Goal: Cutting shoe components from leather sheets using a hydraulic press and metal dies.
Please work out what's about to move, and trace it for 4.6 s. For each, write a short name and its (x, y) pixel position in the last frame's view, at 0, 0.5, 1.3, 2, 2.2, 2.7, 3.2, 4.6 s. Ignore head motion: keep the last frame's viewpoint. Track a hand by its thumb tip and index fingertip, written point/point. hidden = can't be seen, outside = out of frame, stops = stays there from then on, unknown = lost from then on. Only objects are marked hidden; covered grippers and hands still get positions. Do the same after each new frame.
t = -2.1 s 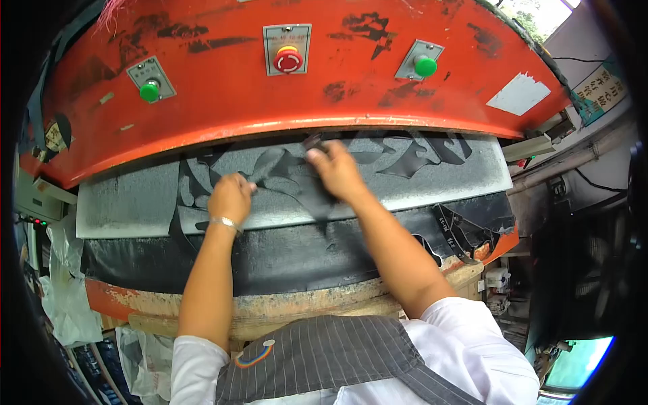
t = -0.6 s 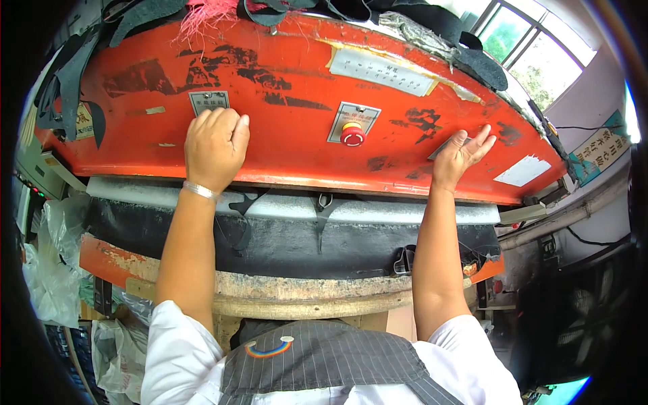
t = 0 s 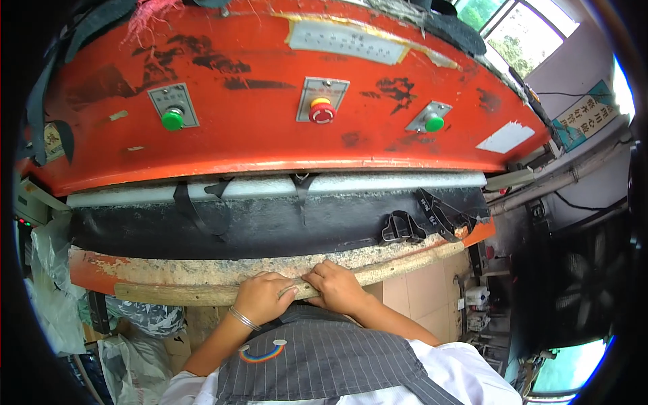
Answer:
small curved metal cutting die: (302, 178) (328, 180) (390, 168) (376, 153) (376, 153) (376, 153) (376, 153) (412, 147)
black leather sheet with cutouts: (289, 185) (289, 185) (373, 156) (313, 148) stops
sliding press table with grey cutting board: (289, 225) (329, 220) (329, 220) (329, 220) (329, 220) (291, 206) (299, 203) (298, 205)
left hand: (295, 291)/(293, 286) (297, 215)/(289, 220) (362, 177)/(364, 158) (263, 113)/(256, 111) (149, 55)/(141, 73) (320, 272)/(313, 268) (308, 261)/(296, 264) (342, 209)/(340, 194)
right hand: (310, 303)/(306, 277) (287, 184)/(307, 165) (381, 170)/(380, 151) (381, 159)/(393, 135) (389, 97)/(403, 94) (341, 286)/(334, 265) (356, 219)/(349, 205) (409, 159)/(415, 142)

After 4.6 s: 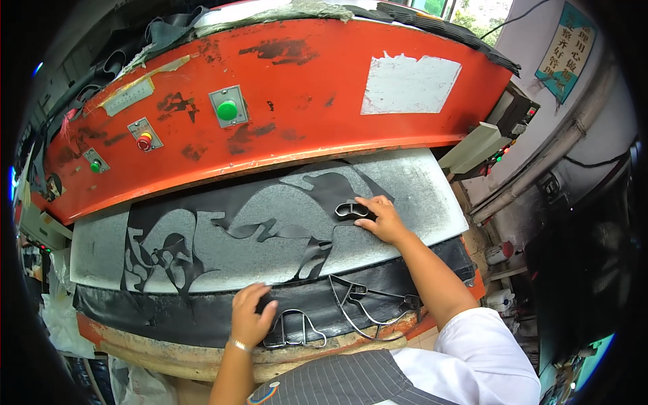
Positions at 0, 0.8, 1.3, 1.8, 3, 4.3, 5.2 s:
small curved metal cutting die: (351, 210) hidden hidden (350, 177) (353, 211) (208, 211) hidden
sliding press table with grey cutting board: (278, 307) (278, 307) (256, 280) (274, 277) (319, 333) (319, 333) (155, 310)
left hand: (275, 307)/(268, 291) (113, 209)/(93, 217) (204, 325)/(203, 321) (267, 343)/(261, 344) (334, 274)/(328, 265) (94, 201)/(80, 202) (281, 329)/(268, 322)
right hand: (357, 224)/(358, 201) (271, 171)/(289, 154) (312, 326)/(323, 309) (341, 343)/(338, 322) (361, 219)/(346, 202) (223, 143)/(235, 118) unknown

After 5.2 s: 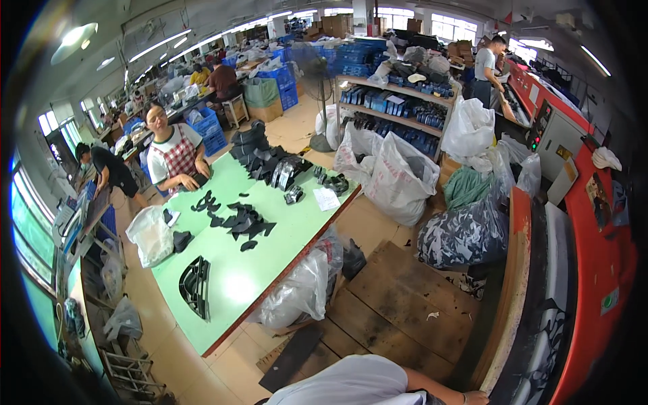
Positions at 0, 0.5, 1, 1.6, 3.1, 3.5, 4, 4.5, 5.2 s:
small curved metal cutting die: hidden hidden hidden hidden hidden hidden hidden outside (404, 324)
black leather sheet with cutouts: (547, 334) (547, 334) (547, 334) (547, 334) (539, 384) (537, 395) stops
sliding press table with grey cutting board: (526, 339) (508, 346) (476, 385) (449, 397) (449, 397) (470, 399) (490, 324) stops
small cut black leather pieces: hidden hidden hidden hidden hidden hidden hidden outside (371, 312)
left hand: outside outside outside (417, 397)/(418, 393) outside outside outside outside (362, 314)/(368, 304)

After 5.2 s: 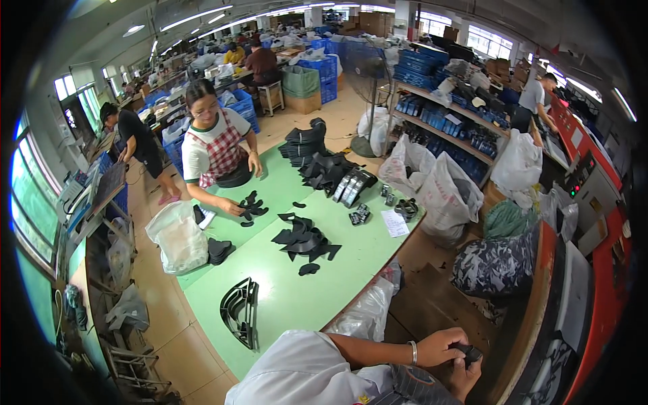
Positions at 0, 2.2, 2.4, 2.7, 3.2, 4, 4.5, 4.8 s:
small curved metal cutting die: (467, 354) hidden outside stops
small cut black leather pieces: (461, 350) (333, 169) hidden hidden hidden hidden hidden hidden
left hand: (459, 355)/(463, 345) (326, 163)/(335, 166) (446, 170)/(451, 177) (568, 272)/(564, 275) (562, 355)/(560, 348) (549, 339)/(547, 327) (554, 325)/(553, 319) (520, 391)/(535, 387)

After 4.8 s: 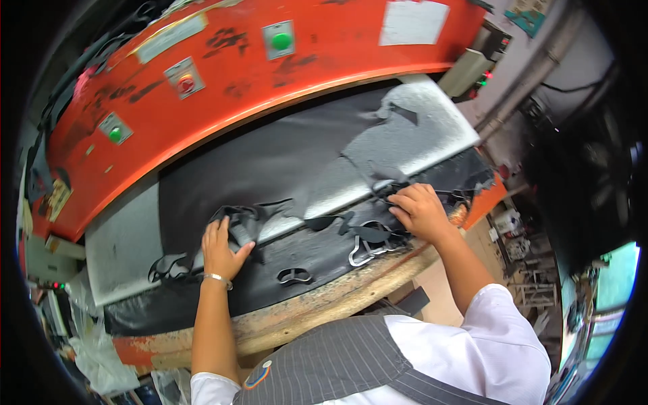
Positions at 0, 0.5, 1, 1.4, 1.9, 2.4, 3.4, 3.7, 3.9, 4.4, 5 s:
large crescent-shaped metal cutting die: (451, 206) (434, 211) (432, 211) (491, 232) (178, 212) (184, 208) (203, 204) (192, 218) stops
black leather sheet with cutouts: (273, 172) (268, 174) (250, 179) (229, 183) (224, 193) stops
sliding press table with grey cutting board: (299, 251) (299, 251) (299, 251) (299, 251) (299, 251) (299, 251) (299, 251) (299, 251) (299, 251) (260, 236) (258, 273)
left hand: (246, 243)/(223, 220) (272, 246)/(266, 243) (206, 299)/(195, 287) (228, 333)/(219, 318) (176, 237)/(170, 223) (181, 231)/(174, 219) (171, 218)/(164, 208) (142, 223)/(142, 221) (99, 232)/(103, 235) (229, 349)/(225, 343) (216, 332)/(213, 331)
right hand: (396, 210)/(395, 199) (435, 238)/(441, 211) (447, 237)/(455, 216) (500, 254)/(518, 245) (213, 247)/(215, 216) (209, 237)/(203, 202) (232, 224)/(233, 193) (307, 106)/(329, 91) (380, 40)/(410, 39) (279, 345)/(260, 331) (231, 294)/(223, 290)

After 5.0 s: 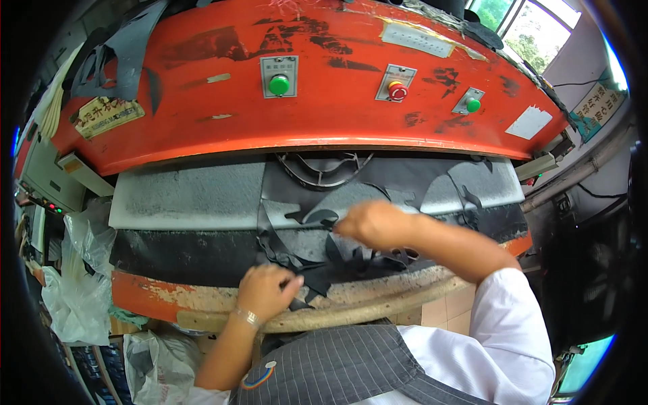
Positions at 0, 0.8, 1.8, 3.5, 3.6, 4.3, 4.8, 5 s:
large crescent-shaped metal cutting die: (323, 169) (350, 160) (345, 187) hidden hidden (355, 234) (402, 326) (452, 308)
sliding press table with grey cutting board: (324, 248) (335, 276) (335, 276) (338, 249) (336, 250) (355, 310) stops
left hand: (297, 286)/(289, 286) (289, 214)/(285, 199) (284, 198)/(281, 192) (315, 333)/(311, 331) (315, 334)/(311, 331) (320, 229)/(313, 220) (372, 374)/(383, 378) (416, 371)/(424, 368)
right hand: (349, 246)/(338, 240) (378, 150)/(384, 151) (384, 213)/(389, 182) (338, 336)/(333, 325) (338, 336)/(333, 325) (330, 365)/(323, 343) (412, 345)/(399, 315) (458, 359)/(445, 308)

